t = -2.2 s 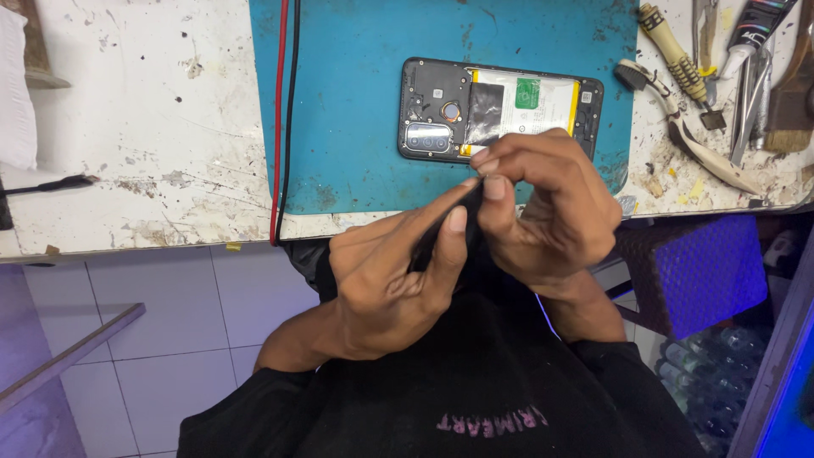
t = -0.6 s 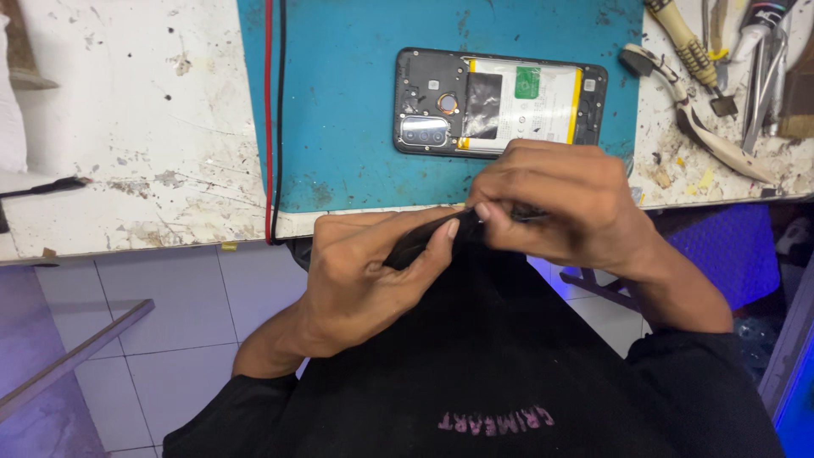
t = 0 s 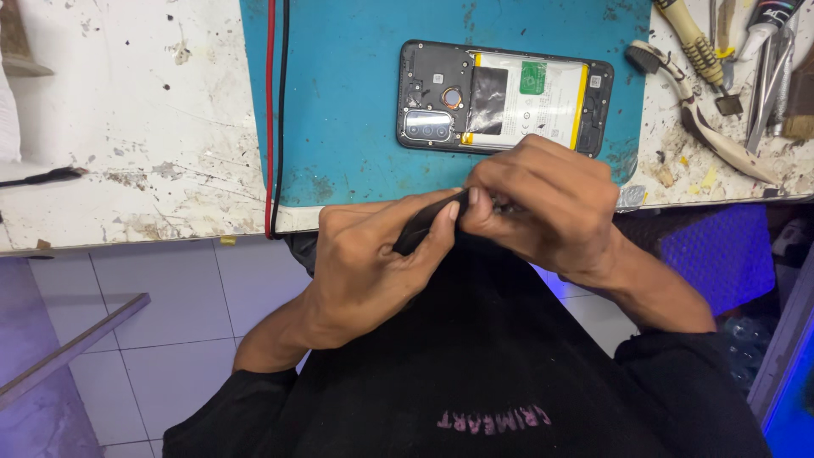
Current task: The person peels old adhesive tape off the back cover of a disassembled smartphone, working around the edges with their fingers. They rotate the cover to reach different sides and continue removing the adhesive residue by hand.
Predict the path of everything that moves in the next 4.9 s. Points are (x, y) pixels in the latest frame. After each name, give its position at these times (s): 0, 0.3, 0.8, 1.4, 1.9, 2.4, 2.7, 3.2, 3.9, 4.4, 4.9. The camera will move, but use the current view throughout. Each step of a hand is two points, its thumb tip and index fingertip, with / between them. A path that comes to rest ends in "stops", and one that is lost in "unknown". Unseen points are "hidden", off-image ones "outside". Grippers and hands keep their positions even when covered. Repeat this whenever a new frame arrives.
black phone back cover: (429, 225) (426, 240) (426, 226) (427, 252) (430, 254) (430, 260) (422, 256) (422, 244) (361, 229) (343, 226) (335, 226)
left hand: (454, 208)/(459, 185) (451, 219)/(457, 194) (453, 210)/(454, 187) (458, 203)/(466, 181) (451, 204)/(457, 187) (453, 218)/(459, 202) (443, 217)/(449, 199) (449, 222)/(450, 202) (353, 167)/(362, 157) (308, 157)/(334, 151) (305, 158)/(330, 157)
right hand: (471, 181)/(478, 175) (476, 213)/(485, 186) (442, 194)/(468, 179) (478, 174)/(497, 170) (497, 183)/(502, 186) (529, 171)/(520, 195) (539, 177)/(544, 164) (472, 202)/(473, 187) (465, 252)/(480, 212) (477, 271)/(491, 188) (622, 255)/(577, 200)

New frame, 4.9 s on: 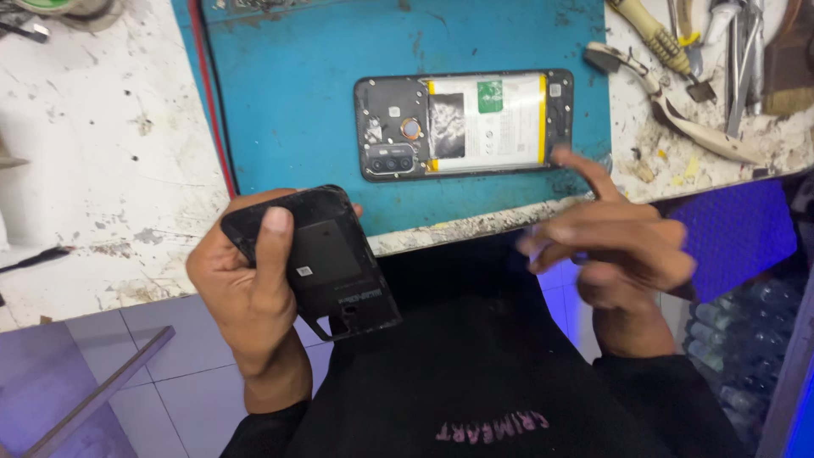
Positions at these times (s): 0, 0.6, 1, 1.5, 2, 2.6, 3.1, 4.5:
black phone back cover: (320, 262) (368, 250) (358, 255) (299, 235) (273, 218) (358, 223) (332, 236) (427, 245)
opened smartphone with exposed battery: (464, 125) (469, 126) (469, 139) (390, 101) (347, 81) stops
left hand: (281, 202)/(307, 195) (356, 188)/(376, 185) (320, 190)/(350, 189) (219, 172)/(262, 176) (176, 163)/(221, 161) (311, 173)/(342, 153) (278, 181)/(302, 155) (454, 234)/(452, 211)
right hand: (603, 265)/(554, 212) (540, 185)/(554, 88) (530, 200)/(532, 79) (469, 168)/(434, 36) (452, 138)/(436, 42) (507, 150)/(513, 74) (493, 363)/(457, 308) (459, 210)/(471, 195)

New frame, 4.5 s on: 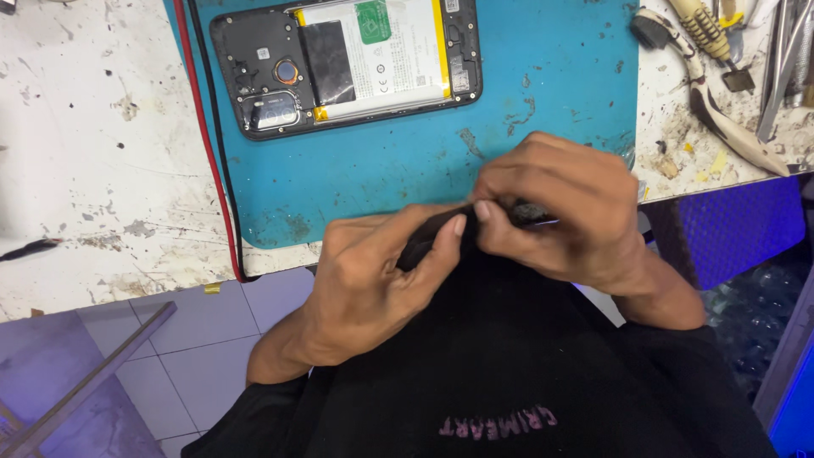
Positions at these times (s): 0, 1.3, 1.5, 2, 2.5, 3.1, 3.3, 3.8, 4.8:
black phone back cover: (432, 238) (425, 234) (425, 232) (427, 237) (421, 230) (425, 240) (429, 234) (431, 260) (463, 246)
left hand: (462, 228)/(460, 204) (442, 218)/(438, 194) (443, 218)/(440, 188) (443, 218)/(441, 189) (436, 211)/(434, 183) (436, 218)/(438, 192) (446, 226)/(440, 198) (440, 186)/(449, 184) (478, 184)/(479, 176)
right hand: (467, 202)/(480, 186) (457, 183)/(456, 172) (469, 182)/(470, 170) (463, 171)/(463, 163) (470, 170)/(465, 157) (487, 194)/(482, 176) (478, 187)/(481, 170) (495, 160)/(507, 148) (546, 197)/(547, 188)

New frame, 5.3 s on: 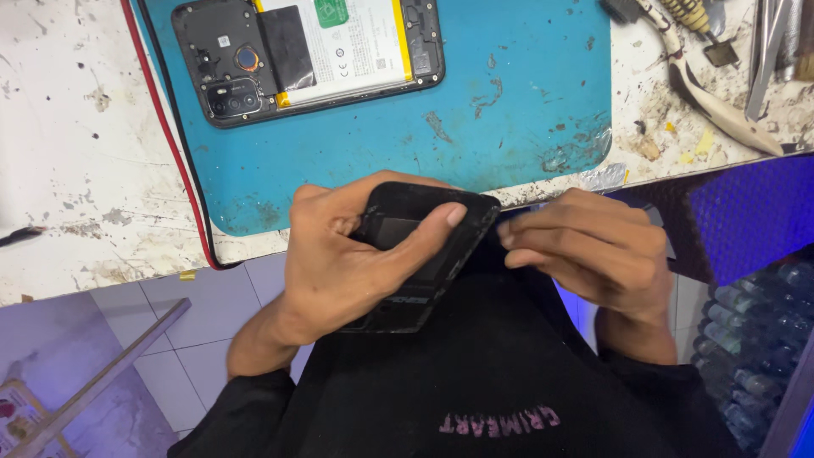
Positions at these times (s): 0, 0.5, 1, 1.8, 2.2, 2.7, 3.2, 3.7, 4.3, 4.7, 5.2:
black phone back cover: (417, 258) (429, 237) (400, 271) (424, 265) (429, 302) (434, 235) (445, 224) (416, 229) (385, 234) (385, 225) (403, 217)
left hand: (453, 211)/(448, 195) (458, 238)/(459, 199) (439, 229)/(440, 218) (441, 237)/(437, 208) (427, 259)/(412, 246) (505, 260)/(534, 263) (510, 278)/(547, 270) (473, 290)/(467, 298) (426, 309)/(406, 285) (443, 250)/(422, 256) (449, 262)/(454, 240)
right hand: (518, 254)/(533, 241) (484, 215)/(489, 199) (543, 249)/(554, 247) (469, 196)/(472, 181) (467, 237)/(465, 205) (537, 208)/(533, 204) (569, 242)/(561, 239) (512, 255)/(508, 250) (451, 251)/(474, 221) (442, 226)/(467, 204) (484, 197)/(485, 183)

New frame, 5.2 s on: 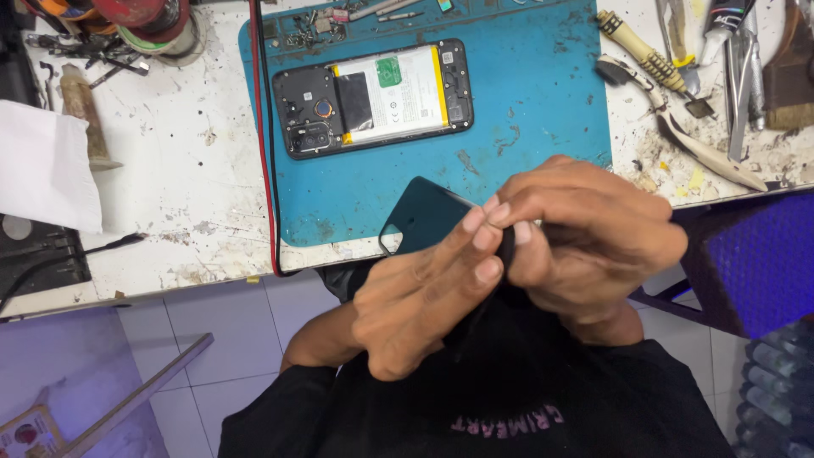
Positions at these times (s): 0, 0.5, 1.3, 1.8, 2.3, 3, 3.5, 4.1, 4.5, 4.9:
black phone back cover: (439, 229) (431, 227) (530, 201) (524, 171) (512, 153) (505, 210) (450, 238) (437, 233) (437, 213) (408, 205)
left hand: (476, 272)/(482, 245) (460, 248)/(459, 224) (535, 298)/(529, 241) (485, 243)/(475, 201) (512, 254)/(479, 208) (416, 217)/(449, 182) (454, 239)/(448, 218) (413, 231)/(431, 213) (399, 216)/(430, 207) (401, 206)/(426, 140)
right hand: (507, 213)/(507, 202) (500, 196)/(499, 183) (539, 239)/(550, 233) (493, 259)/(503, 260) (505, 256)/(517, 247) (493, 327)/(520, 317) (476, 218)/(467, 203) (500, 229)/(502, 201) (528, 203)/(503, 178) (507, 227)/(501, 216)

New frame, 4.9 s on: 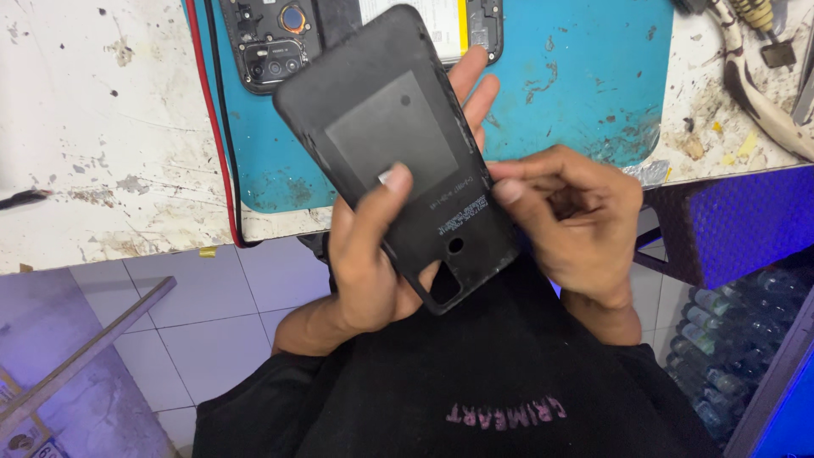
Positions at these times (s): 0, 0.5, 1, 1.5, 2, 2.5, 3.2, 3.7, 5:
black phone back cover: (401, 159) (413, 170) (443, 226) (463, 215) (467, 237) (481, 225) (471, 218) (465, 213) (455, 219)
left hand: (399, 167)/(430, 76) (418, 190)/(452, 109) (448, 211)/(445, 143) (467, 203)/(472, 166) (473, 211)/(482, 179) (475, 214)/(484, 182) (466, 199)/(470, 164) (468, 200)/(466, 167) (450, 180)/(453, 174)
right hand: (511, 186)/(505, 174) (509, 193)/(528, 159) (491, 182)/(503, 176) (484, 158)/(497, 152) (500, 164)/(507, 158) (509, 158)/(510, 153) (509, 162)/(512, 147) (516, 172)/(512, 148) (549, 201)/(573, 165)

